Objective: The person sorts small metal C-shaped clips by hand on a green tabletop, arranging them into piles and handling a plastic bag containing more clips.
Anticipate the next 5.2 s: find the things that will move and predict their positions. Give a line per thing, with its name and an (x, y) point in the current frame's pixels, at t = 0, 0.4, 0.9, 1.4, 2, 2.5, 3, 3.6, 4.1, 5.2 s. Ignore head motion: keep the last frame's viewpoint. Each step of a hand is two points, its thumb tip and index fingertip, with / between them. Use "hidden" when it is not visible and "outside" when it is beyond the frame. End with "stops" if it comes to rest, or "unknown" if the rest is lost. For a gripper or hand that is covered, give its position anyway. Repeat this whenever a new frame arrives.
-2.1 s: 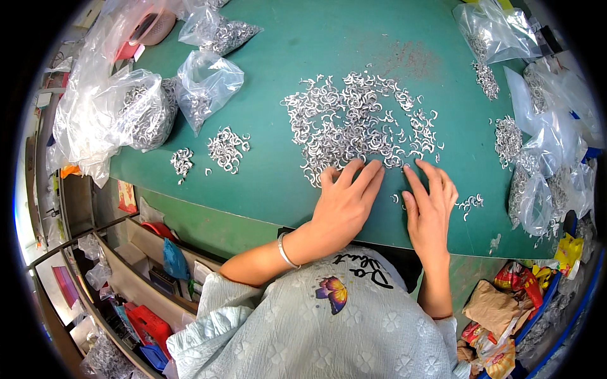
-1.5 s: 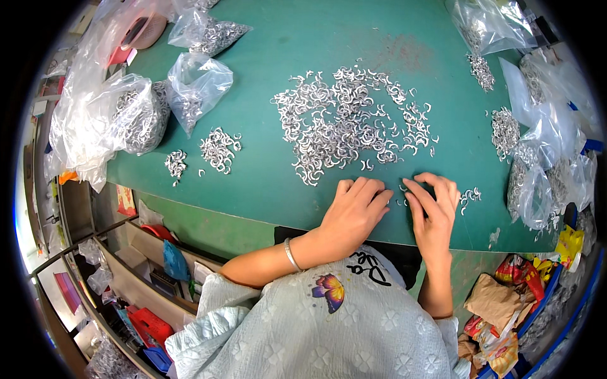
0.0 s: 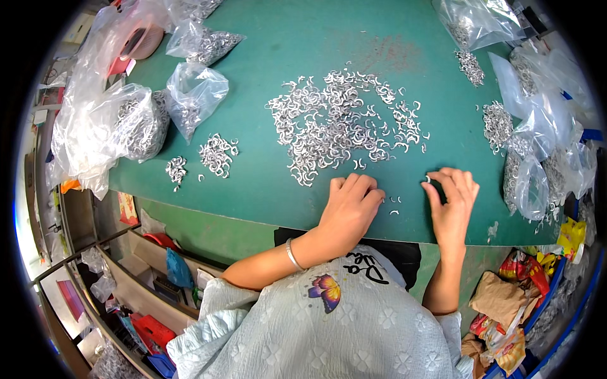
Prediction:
left hand: (376, 204)/(384, 194) (377, 219)/(392, 199) (368, 216)/(382, 203) (321, 204)/(325, 193) (344, 217)/(345, 197) (329, 213)/(331, 202) (297, 203)/(295, 195) (284, 209)/(298, 195) (292, 214)/(300, 202) (268, 185)/(261, 171)
right hand: (424, 187)/(431, 177) (404, 216)/(411, 204) (436, 191)/(441, 185) (401, 182)/(405, 179) (373, 185)/(373, 158) (380, 205)/(377, 179) (380, 195)/(383, 167) (317, 198)/(314, 173) (323, 188)/(319, 174) (330, 202)/(317, 178)

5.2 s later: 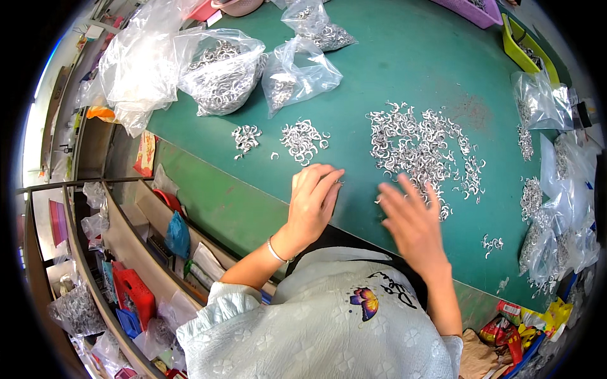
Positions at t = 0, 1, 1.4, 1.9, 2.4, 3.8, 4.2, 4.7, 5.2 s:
clear plastic bag full of metal clips: (565, 251) (565, 251) (565, 236) (564, 248) (576, 273) (532, 247) (543, 252) (549, 267) (548, 230)
left hand: (337, 187)/(340, 172) (314, 154)/(316, 144) (355, 169)/(365, 155) (361, 167)/(371, 154) (428, 206)/(449, 192) (523, 226)/(525, 235) (527, 235)/(529, 233) (500, 187)/(519, 231) (530, 237)/(525, 198)
right hand: (389, 222)/(388, 196) (541, 283)/(552, 294) (564, 233)/(575, 239) (579, 254)/(575, 258) unknown

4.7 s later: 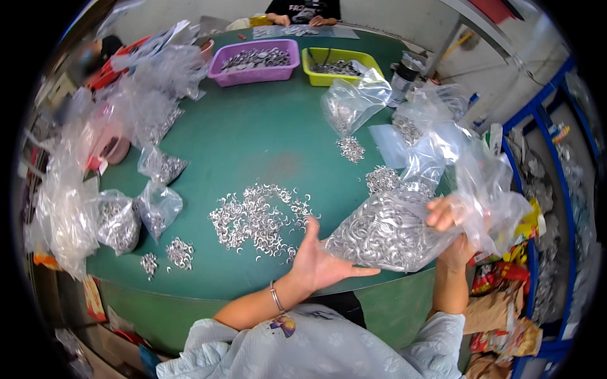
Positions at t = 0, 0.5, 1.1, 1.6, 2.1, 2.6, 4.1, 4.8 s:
clear plastic bag full of metal clips: (394, 230) (371, 208) (362, 202) (358, 206) (359, 215) (440, 191) (468, 175) (465, 178)
left hand: (308, 210)/(370, 221) (346, 228)/(351, 196) (355, 238)/(329, 185) (348, 245)/(328, 195) (340, 235)/(338, 203) (365, 237)/(361, 193) (254, 251)/(254, 228) (258, 270)/(262, 253)
right hand: (487, 216)/(439, 222) (455, 191)/(439, 194) (444, 205)/(408, 172) (384, 211)/(390, 179) (404, 200)/(389, 184) (496, 171)/(479, 163) (486, 163)/(506, 159) (312, 260)/(305, 243)

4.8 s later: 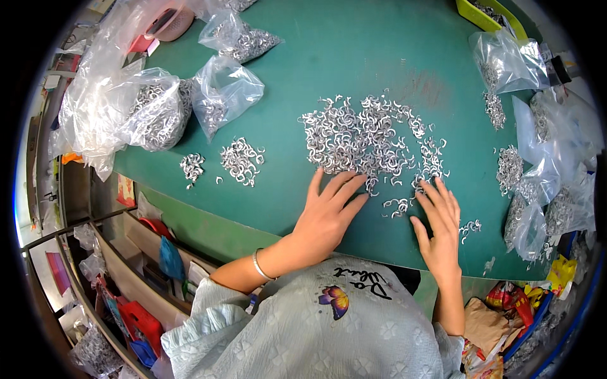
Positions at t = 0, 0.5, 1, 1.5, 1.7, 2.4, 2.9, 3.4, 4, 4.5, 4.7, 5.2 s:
left hand: (345, 209)/(359, 191) (358, 205)/(370, 191) (366, 210)/(375, 198) (367, 206)/(373, 194) (367, 207)/(371, 195) (361, 203)/(366, 196) (361, 204)/(365, 197) (364, 210)/(370, 203) (374, 221)/(378, 212) (375, 215)/(379, 208) (372, 211)/(381, 200) (369, 212)/(378, 203)
right hand: (412, 220)/(416, 197) (404, 227)/(406, 208) (385, 186)/(390, 176) (381, 183)/(387, 179) (383, 185)/(388, 181) (523, 262)/(525, 261) (530, 266)/(533, 264) (417, 216)/(421, 206) (413, 221)/(416, 217) (400, 214)/(403, 209) (392, 214)/(394, 208) (400, 229)/(407, 216)

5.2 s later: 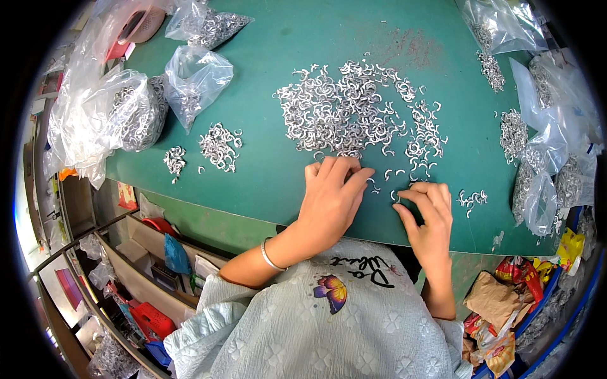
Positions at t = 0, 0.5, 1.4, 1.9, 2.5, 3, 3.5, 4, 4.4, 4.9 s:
left hand: (362, 188)/(371, 176) (356, 210)/(364, 198) (370, 202)/(380, 185) (364, 197)/(372, 186) (392, 198)/(407, 177) (392, 193)/(401, 183) (376, 202)/(385, 194) (336, 193)/(341, 183) (324, 187)/(327, 170) (370, 218)/(387, 197)
right hand: (398, 204)/(404, 189) (408, 200)/(394, 173) (397, 220)/(404, 200) (397, 217)/(405, 210) (421, 196)/(433, 188) (427, 198)/(435, 193) (436, 204)/(441, 197) (392, 201)/(397, 191) (414, 183)/(420, 162) (417, 208)/(423, 183)

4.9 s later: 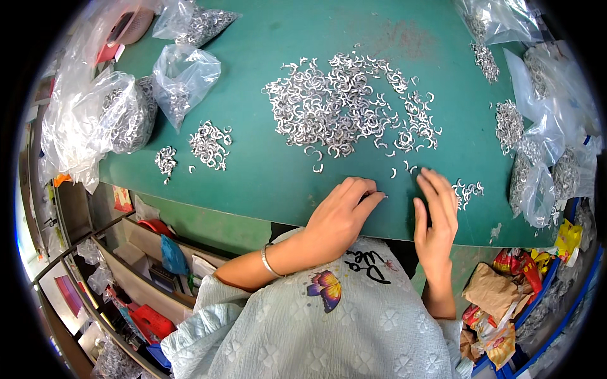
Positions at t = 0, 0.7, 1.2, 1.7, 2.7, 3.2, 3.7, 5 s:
small bunch of metal C-shaped clips: (467, 192) (467, 192) (467, 192) (467, 192) (446, 187) (443, 186) (443, 186) (457, 194)
left hand: (364, 212)/(380, 191) (369, 208)/(377, 196) (357, 202)/(367, 192) (355, 202)/(367, 192) (355, 198)/(367, 189) (355, 200)/(363, 188) (354, 200)/(364, 185) (414, 214)/(452, 195)
right hand: (411, 201)/(417, 175) (390, 197)/(389, 171) (387, 207)/(391, 171) (414, 183)/(423, 159) (432, 193)/(442, 169) (441, 186)/(447, 161) (446, 181)/(450, 152) (470, 216)/(465, 185)

